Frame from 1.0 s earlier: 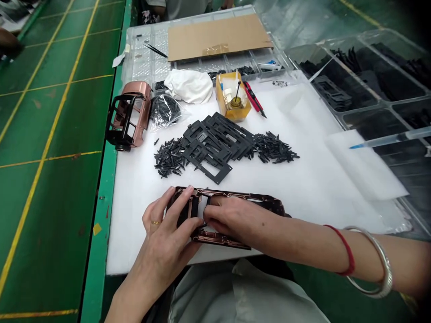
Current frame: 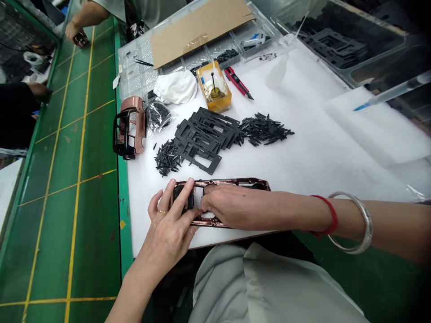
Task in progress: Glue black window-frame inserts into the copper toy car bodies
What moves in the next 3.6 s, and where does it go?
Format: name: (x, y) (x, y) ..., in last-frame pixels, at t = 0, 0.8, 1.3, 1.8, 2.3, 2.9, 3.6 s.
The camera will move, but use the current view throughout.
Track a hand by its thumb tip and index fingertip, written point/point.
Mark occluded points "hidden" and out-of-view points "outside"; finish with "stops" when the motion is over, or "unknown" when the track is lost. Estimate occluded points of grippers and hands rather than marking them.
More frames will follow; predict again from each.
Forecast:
copper toy car body: (220, 202) (218, 202) (218, 202) (217, 203) (216, 208) (222, 208) (229, 215)
black window-frame insert: hidden (211, 199) (213, 198) (214, 199) (218, 199) (223, 200) hidden
left hand: (195, 219)/(201, 211) (190, 219)/(202, 214) (192, 219)/(202, 213) (194, 218)/(203, 213) (192, 220)/(203, 211) (192, 220)/(203, 211) (199, 232)/(205, 228)
right hand: (202, 217)/(214, 218) (229, 213)/(223, 215) (230, 214)/(209, 214) (233, 214)/(218, 212) (245, 221)/(227, 215) (248, 226)/(233, 221) (251, 234)/(234, 224)

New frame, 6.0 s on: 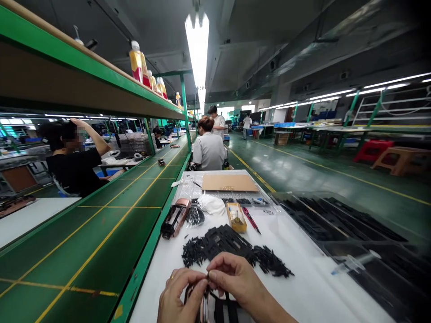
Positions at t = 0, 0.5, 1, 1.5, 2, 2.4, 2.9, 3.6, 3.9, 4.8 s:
copper toy car body: (219, 303) (229, 309) (228, 308) (236, 311) (237, 312) (237, 312) (238, 311) (230, 312) stops
black window-frame insert: (228, 310) (234, 316) (234, 310) (237, 313) (238, 312) (237, 312) (238, 310) (224, 318) (225, 316) (223, 314)
left hand: (205, 278)/(205, 283) (208, 291)/(211, 290) (202, 285)/(205, 290) (208, 288)/(208, 298) (213, 288)/(211, 298) (212, 288)/(211, 296) (214, 288)/(211, 297) (215, 283)/(212, 295) stops
right hand: (208, 272)/(209, 271) (221, 285)/(219, 287) (241, 295)/(232, 292) outside outside outside outside (244, 313)/(224, 303) (244, 315)/(222, 299) (243, 313)/(227, 306)

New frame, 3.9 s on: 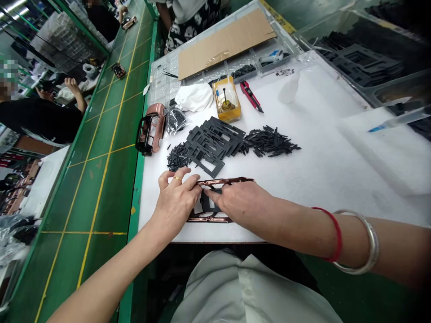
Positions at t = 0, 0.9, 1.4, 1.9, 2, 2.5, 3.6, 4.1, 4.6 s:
black window-frame insert: (211, 202) (209, 201) (209, 201) (209, 200) (210, 200) (211, 202) (214, 198) (214, 196) (215, 193)
left hand: (196, 185)/(196, 192) (198, 184)/(197, 190) (201, 184)/(197, 190) (203, 184)/(198, 190) (203, 184)/(198, 189) (204, 188)/(199, 191) (194, 188)/(197, 170) (197, 186)/(200, 171) (194, 184)/(201, 172)

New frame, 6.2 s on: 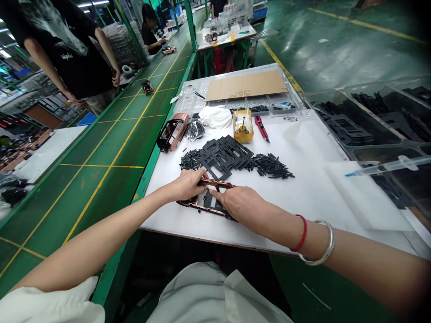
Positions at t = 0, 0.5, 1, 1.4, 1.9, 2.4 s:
copper toy car body: (212, 197) (212, 197) (215, 198) (223, 198) (223, 197) (226, 193)
black window-frame insert: (214, 202) (216, 201) (216, 202) (225, 199) (227, 199) (229, 196)
left hand: (204, 186)/(207, 181) (204, 186)/(206, 181) (205, 187)/(208, 180) (206, 188)/(207, 181) (206, 186)/(207, 180) (194, 155)/(194, 145)
right hand: (231, 201)/(215, 191) (235, 196)/(215, 192) (230, 194)/(215, 193) (230, 186)/(233, 192) (233, 184)/(232, 190) (241, 184)/(240, 193)

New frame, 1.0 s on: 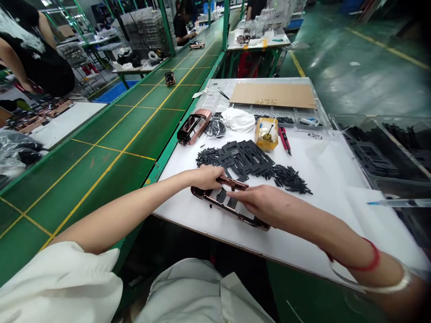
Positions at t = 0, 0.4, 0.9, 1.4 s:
copper toy car body: (229, 198) (236, 200) (237, 199) (243, 196)
black window-frame insert: (230, 202) (239, 201) (240, 202) (246, 199)
left hand: (220, 185)/(223, 179) (221, 186)/(222, 181) (221, 185)/(222, 180) (224, 152)/(221, 142)
right hand: (247, 197)/(230, 193) (247, 190)/(248, 196) (250, 188)/(247, 194) (261, 190)/(257, 198)

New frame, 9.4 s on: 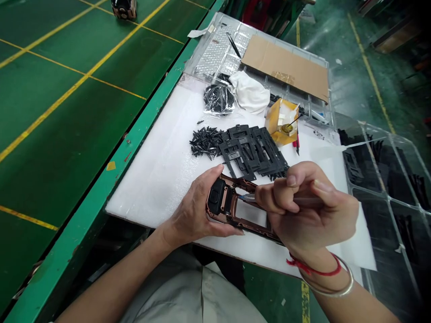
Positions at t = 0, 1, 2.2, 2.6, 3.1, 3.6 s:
copper toy car body: (245, 208) (249, 211) (252, 214) (252, 214) (259, 219) (254, 223)
clear glue syringe with blue tip: (290, 201) (311, 212) (300, 224) (301, 226) (421, 271) hidden
left hand: (245, 237)/(223, 167) (243, 241)/(227, 172) (242, 247)/(231, 178) (242, 246)/(231, 178) (236, 244)/(230, 183) (234, 241)/(227, 180)
right hand: (315, 179)/(298, 186) (344, 192)/(326, 200) (330, 203)/(318, 214) (328, 203)/(317, 214) outside unknown

